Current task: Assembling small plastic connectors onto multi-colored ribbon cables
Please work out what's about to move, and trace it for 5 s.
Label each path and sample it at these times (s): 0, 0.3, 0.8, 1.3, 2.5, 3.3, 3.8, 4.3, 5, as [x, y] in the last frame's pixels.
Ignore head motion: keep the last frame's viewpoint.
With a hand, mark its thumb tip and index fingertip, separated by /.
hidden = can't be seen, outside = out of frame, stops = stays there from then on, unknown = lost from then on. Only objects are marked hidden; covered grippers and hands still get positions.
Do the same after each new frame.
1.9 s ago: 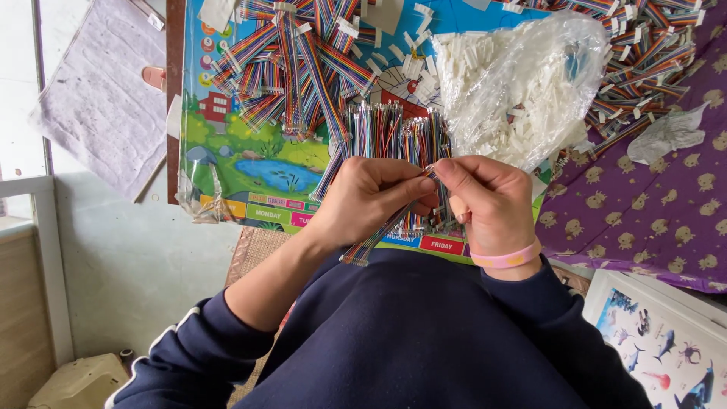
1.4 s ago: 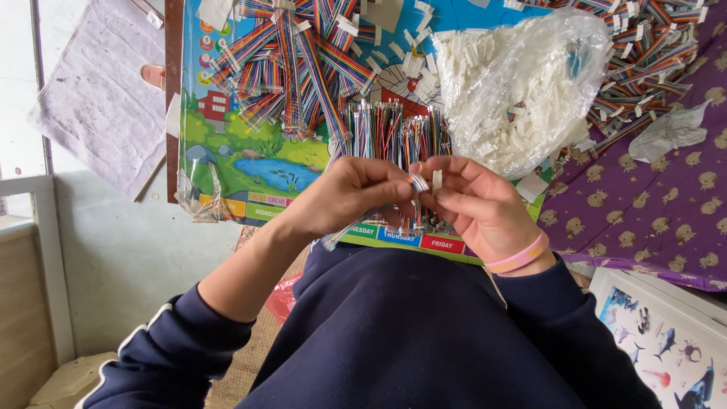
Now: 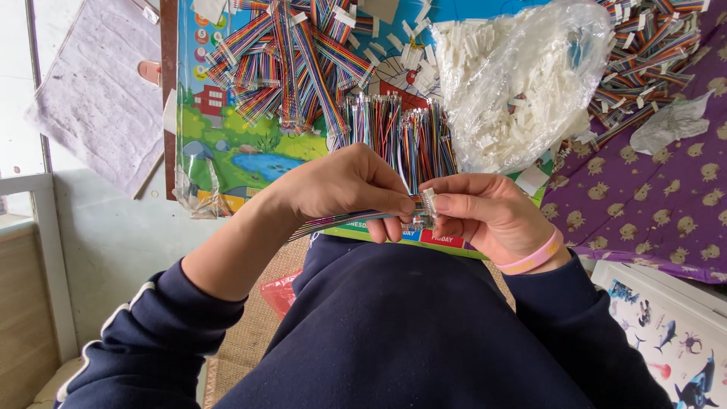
rainbow ribbon cable: [346, 218] [346, 216] [348, 223] [362, 224] [308, 178] [261, 51] stops
white plastic connector: [429, 201] [428, 204] [424, 193] [418, 201] [427, 185] [309, 44] stops
handful of white connectors: hidden hidden hidden hidden hidden hidden [514, 115] [498, 163] [456, 217]
rainbow ribbon cable: hidden hidden hidden hidden hidden hidden [421, 173] [434, 134] [394, 107]
left hand: [414, 214]/[414, 222] [411, 217]/[412, 222] [411, 208]/[412, 220] [407, 212]/[404, 232] [415, 190]/[410, 187] [384, 155]/[384, 145] [411, 171]/[413, 167] [417, 175]/[416, 159] [413, 161]/[400, 175]
right hand: [442, 206]/[428, 190] [437, 206]/[425, 191] [428, 196]/[424, 189] [418, 209]/[416, 204] [433, 186]/[428, 185] [477, 128]/[493, 104] [540, 73]/[513, 93] [489, 120]/[477, 119] [436, 169]/[424, 202]

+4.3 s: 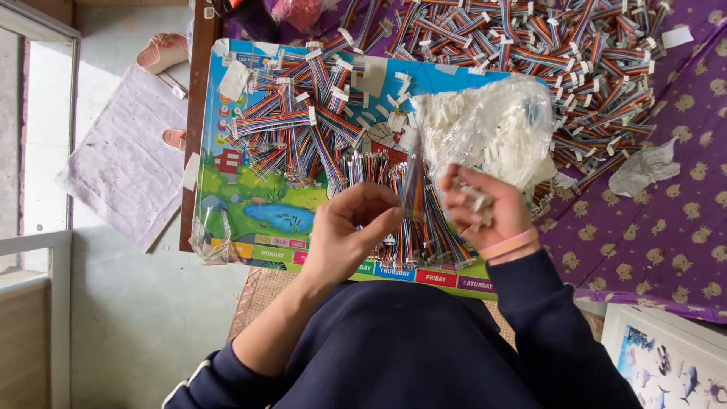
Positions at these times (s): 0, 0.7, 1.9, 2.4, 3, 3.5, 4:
handful of white connectors: [474, 204] [439, 251] [452, 259] [452, 229] [445, 232] [443, 233] [440, 237]
rainbow ribbon cable: [412, 182] [381, 161] [375, 195] [378, 243] [377, 249] [372, 250] [370, 254]
left hand: [400, 215]/[399, 203] [397, 204]/[388, 216] [380, 142]/[390, 151] [417, 220]/[419, 228] [415, 225]/[414, 235] stops
right hand: [462, 169]/[453, 169] [419, 211]/[410, 240] [422, 230]/[419, 251] [425, 195]/[415, 195] [417, 187]/[406, 200] [420, 193]/[407, 208] [417, 191]/[411, 210]

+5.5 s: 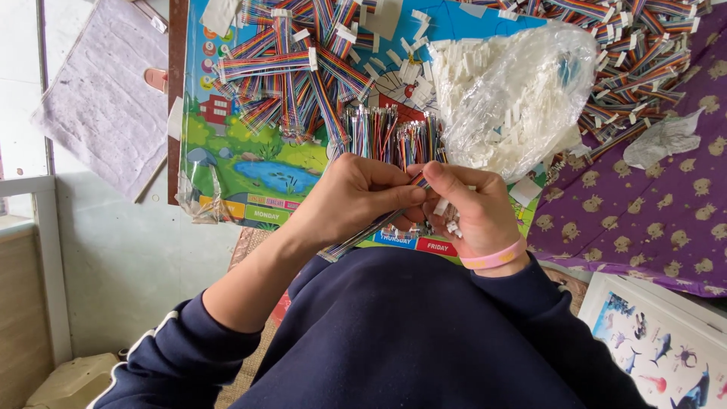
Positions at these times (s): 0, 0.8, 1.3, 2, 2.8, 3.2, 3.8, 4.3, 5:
handful of white connectors: [449, 218] [457, 218] [455, 211] [452, 235] [463, 223] [463, 230] [469, 235] stops
rainbow ribbon cable: [373, 227] [414, 171] [374, 229] [370, 207] [388, 211] [389, 213] [357, 222] stops
left hand: [426, 198]/[424, 206] [418, 178]/[422, 184] [419, 216]/[416, 225] [408, 185]/[412, 194] [420, 199]/[423, 206] [424, 204]/[425, 210] [411, 221]/[410, 222] stops
right hand: [430, 166]/[413, 172] [440, 171]/[429, 175] [433, 184]/[424, 162] [423, 208]/[405, 215] [442, 184]/[428, 184] [437, 195]/[423, 188] [435, 202]/[423, 190] [439, 207]/[426, 191] [433, 202]/[423, 192]

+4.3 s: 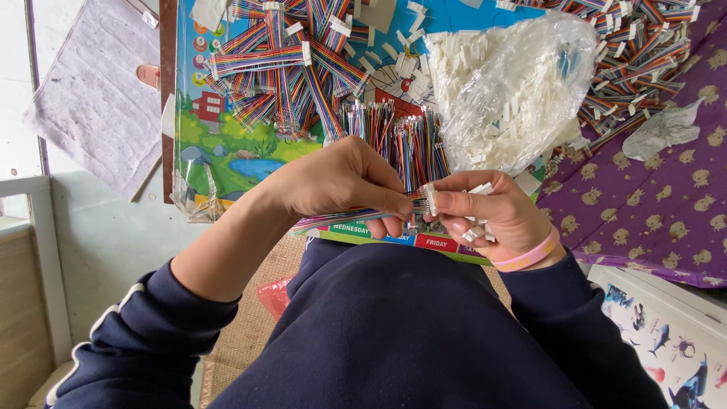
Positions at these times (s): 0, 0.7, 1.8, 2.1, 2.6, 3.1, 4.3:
handful of white connectors: [477, 231] [472, 232] [456, 226] [444, 228] [480, 185] [439, 229] [444, 225]
rainbow ribbon cable: [354, 216] [360, 218] [413, 185] [408, 183] [328, 77] stops
white plastic connector: [429, 199] [428, 193] [430, 180] [421, 179] [346, 25] stops
left hand: [409, 215]/[411, 215] [412, 213]/[411, 215] [415, 196]/[409, 218] [407, 189]/[397, 210] [387, 176]/[372, 181] [384, 169]/[375, 182] [371, 83]/[392, 77]
right hand: [439, 202]/[426, 186] [433, 198]/[422, 188] [425, 184]/[423, 178] [418, 186]/[419, 181] [500, 124]/[451, 158] [400, 192]/[404, 212] [399, 225]/[432, 256]

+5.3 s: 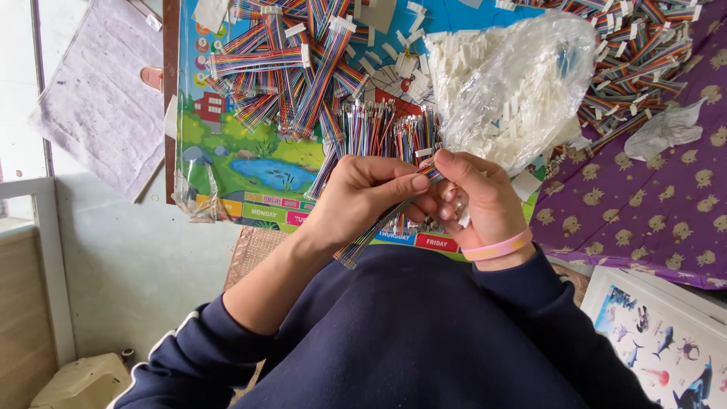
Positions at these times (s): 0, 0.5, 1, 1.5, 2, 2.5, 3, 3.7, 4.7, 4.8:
handful of white connectors: [460, 211] [464, 201] [465, 229] [476, 233] [478, 234] [478, 238] [474, 239] [472, 237] [462, 241] [462, 238]
rainbow ribbon cable: [384, 222] [375, 214] [370, 228] [348, 222] [345, 219] [349, 220] [350, 223] [347, 220] [329, 238] [329, 234]
white plastic connector: hidden hidden [421, 185] [422, 210] [423, 212] [423, 217] [421, 212] [422, 207] [422, 202] [416, 202]
left hand: [432, 181]/[435, 197] [421, 183]/[423, 193] [423, 215]/[422, 221] [407, 226]/[405, 229] [403, 226]/[406, 229] [403, 232]/[406, 235] [403, 228]/[407, 234] [407, 222]/[411, 225] [408, 214]/[405, 227] [409, 217]/[404, 231]
right hand: [438, 157]/[435, 172] [467, 160]/[415, 149] [429, 192]/[411, 182] [433, 212]/[421, 202] [437, 219]/[425, 205] [436, 223]/[424, 210] [431, 217]/[421, 205] [429, 211]/[422, 200] [426, 208]/[422, 199] [418, 214]/[415, 204]

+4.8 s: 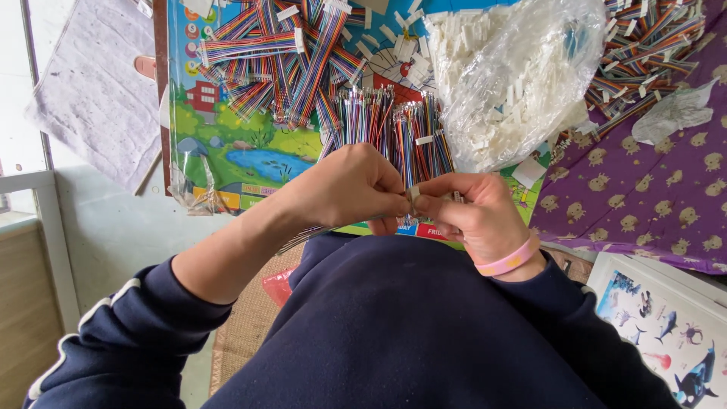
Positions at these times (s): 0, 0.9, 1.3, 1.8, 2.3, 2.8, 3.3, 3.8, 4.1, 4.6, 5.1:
handful of white connectors: [464, 229] [470, 202] [473, 190] [467, 207] [461, 223] [465, 216] [469, 209] [473, 200] [473, 196] [467, 203] [470, 206]
rainbow ribbon cable: [324, 229] [395, 179] [361, 55] [332, 71] stops
white plastic connector: [415, 195] [409, 181] [384, 109] [352, 19] stops
rainbow ribbon cable: hidden hidden hidden [379, 147] [408, 115] [394, 127] [377, 184] [375, 215] [383, 214] [379, 218] [365, 219]
left hand: [408, 209]/[404, 223] [405, 187]/[392, 207] [363, 77]/[356, 87] [378, 154]/[369, 167] [416, 181]/[397, 188] [417, 122]/[417, 155] [421, 110]/[422, 126] [438, 178]/[438, 193] [437, 171]/[442, 184] [435, 179]/[436, 197] [421, 191]/[422, 204]
right hand: [418, 205]/[414, 195] [419, 186]/[416, 173] [449, 143]/[441, 147] [392, 192]/[391, 207] [435, 185]/[422, 209] [414, 209]/[422, 227] [427, 190]/[427, 212] [444, 145]/[435, 153] [449, 143]/[439, 150] [439, 154]/[428, 162] [448, 176]/[424, 156]

